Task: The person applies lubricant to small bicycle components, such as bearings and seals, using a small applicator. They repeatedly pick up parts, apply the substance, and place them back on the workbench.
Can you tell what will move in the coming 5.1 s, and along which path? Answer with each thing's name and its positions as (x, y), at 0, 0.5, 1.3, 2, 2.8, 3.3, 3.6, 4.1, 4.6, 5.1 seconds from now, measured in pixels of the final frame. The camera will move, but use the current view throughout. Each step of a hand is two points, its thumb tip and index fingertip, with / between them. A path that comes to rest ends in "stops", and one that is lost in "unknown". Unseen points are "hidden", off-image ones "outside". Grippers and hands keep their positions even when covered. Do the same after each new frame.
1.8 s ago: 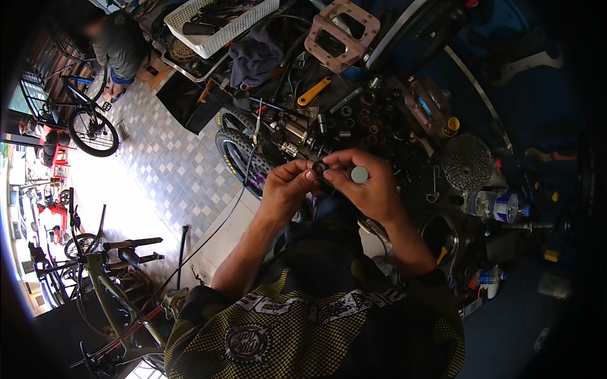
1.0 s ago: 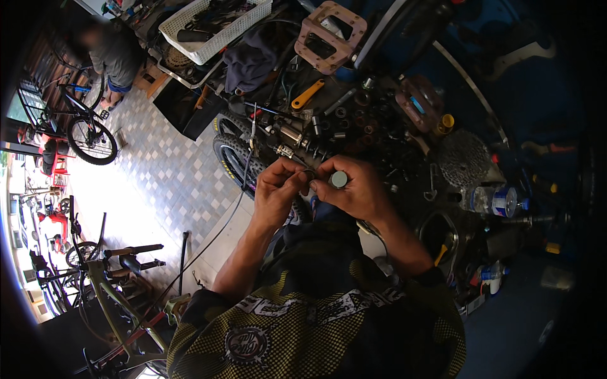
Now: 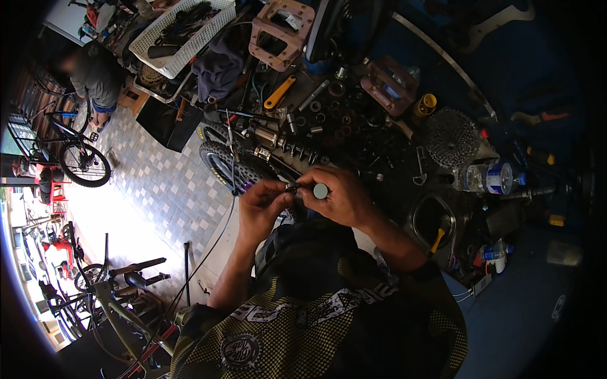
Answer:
grease syringe with pale green plunger: (321, 191) (314, 212) (406, 165) (398, 179) (359, 190) (346, 198) (365, 190) (399, 141) (350, 131) (351, 127)
small round bearing: (292, 189) (286, 191) (282, 194) (297, 185) (307, 190) (306, 189) (314, 197) (280, 194) stops
left hand: (288, 194)/(286, 189) (276, 189)/(289, 187) (271, 184)/(281, 190) (286, 190)/(294, 184) (298, 198)/(303, 190) (294, 193)/(302, 188) (302, 199)/(309, 195) (268, 196)/(278, 194) stops
right hand: (301, 193)/(303, 184) (303, 200)/(298, 189) (455, 162)/(414, 137) (468, 171)/(419, 165) (421, 172)/(373, 179) (418, 183)/(358, 197) (442, 180)/(382, 180) (381, 140)/(382, 129) (346, 136)/(348, 130) (344, 135)/(350, 130)

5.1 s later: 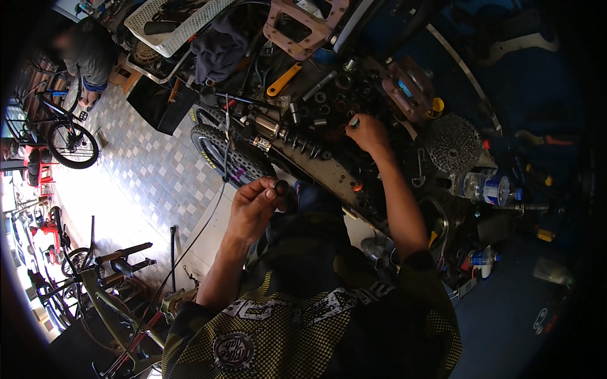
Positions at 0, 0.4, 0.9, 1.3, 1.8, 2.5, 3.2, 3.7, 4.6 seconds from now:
grease syringe with pale green plunger: (354, 121) (360, 118) (364, 119) (353, 126) (356, 119) (344, 131) (355, 166) (334, 180) (329, 177)
small round bearing: (281, 188) (280, 186) (280, 186) (280, 188) (279, 190) (281, 190) (293, 176) (292, 175) (298, 172)
thin dark bearing seal ring: hidden hidden hidden hidden hidden hidden (310, 171) (295, 174) (299, 171)
left hand: (267, 192)/(277, 189) (266, 188)/(276, 186) (268, 189)/(276, 187) (267, 191)/(276, 189) (265, 193)/(274, 191) (266, 192)/(275, 189) (282, 181)/(289, 174) (286, 180)/(289, 172) (292, 176)/(294, 171)
right hand: (346, 129)/(352, 124) (350, 128)/(352, 122) (352, 126)/(353, 120) (345, 131)/(346, 122) (343, 126)/(344, 123) (343, 137)/(341, 127) (320, 173)/(318, 160) (304, 179)/(303, 168) (302, 180)/(307, 176)

